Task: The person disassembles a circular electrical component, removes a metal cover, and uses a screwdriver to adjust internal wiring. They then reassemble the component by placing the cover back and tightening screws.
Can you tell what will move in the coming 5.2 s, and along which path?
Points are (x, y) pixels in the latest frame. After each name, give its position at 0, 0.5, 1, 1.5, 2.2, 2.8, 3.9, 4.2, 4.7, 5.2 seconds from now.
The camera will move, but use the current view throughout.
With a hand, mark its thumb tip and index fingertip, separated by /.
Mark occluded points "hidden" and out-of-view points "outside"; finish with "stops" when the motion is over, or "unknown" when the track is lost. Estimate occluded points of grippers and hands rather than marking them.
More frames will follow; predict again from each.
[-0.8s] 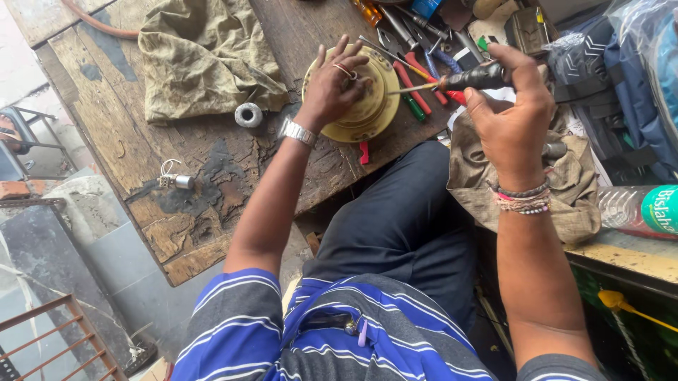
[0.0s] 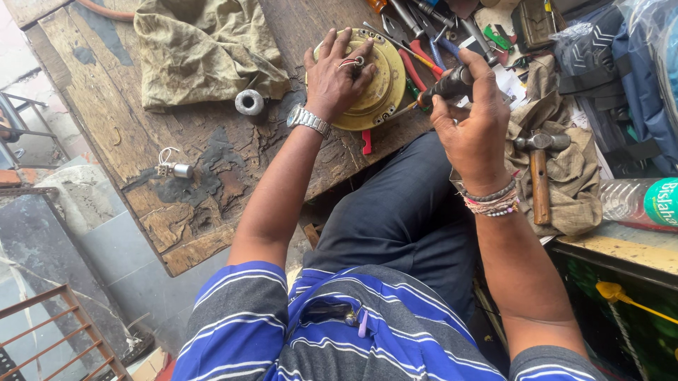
large black-handled screwdriver: (440, 91) (441, 91) (439, 92) (414, 95) (454, 99) (435, 154) (463, 54) (459, 54) (446, 53) (448, 33)
left hand: (373, 69)/(370, 42) (372, 68)/(370, 42) (372, 68)/(370, 42) (372, 70)/(370, 42) (375, 75)/(379, 42) (385, 21)/(369, 61) (394, 40)/(382, 63) stops
right hand: (436, 96)/(463, 52) (437, 92)/(475, 54) (425, 87)/(458, 43) (402, 99)/(409, 62) (446, 112)/(448, 71) (387, 125)/(361, 90) (450, 52)/(487, 20) (445, 50)/(482, 11) (434, 61)/(449, 24) (431, 44)/outside

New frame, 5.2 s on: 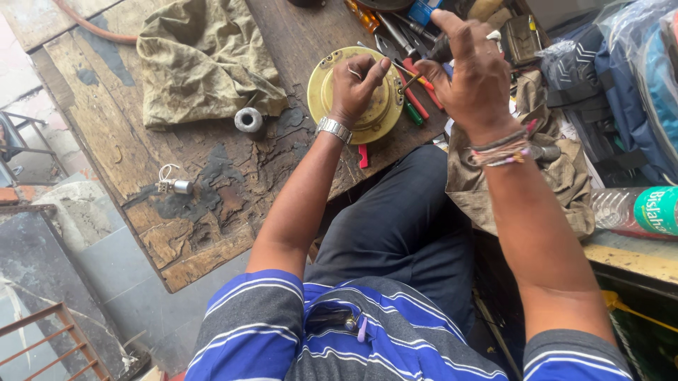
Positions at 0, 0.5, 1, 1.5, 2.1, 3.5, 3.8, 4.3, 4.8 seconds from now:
large black-handled screwdriver: (436, 55) (426, 45) (432, 43) (425, 43) (428, 46) (462, 105) (415, 104) (403, 82) (403, 82)
left hand: (386, 61)/(378, 82) (387, 60)/(379, 80) (386, 59)/(379, 81) (386, 59)/(378, 81) (387, 56)/(371, 82) (379, 62)/(371, 82) (380, 64)/(371, 82) (382, 54)/(368, 85) (381, 65)/(365, 90)
right hand: (422, 66)/(442, 16) (427, 47)/(430, 1) (434, 41)/(439, 4) (423, 49)/(424, 10) (415, 50)/(439, 3) (455, 113)/(482, 105) (412, 127)/(429, 107) (344, 150)/(367, 84) (346, 154)/(366, 87)

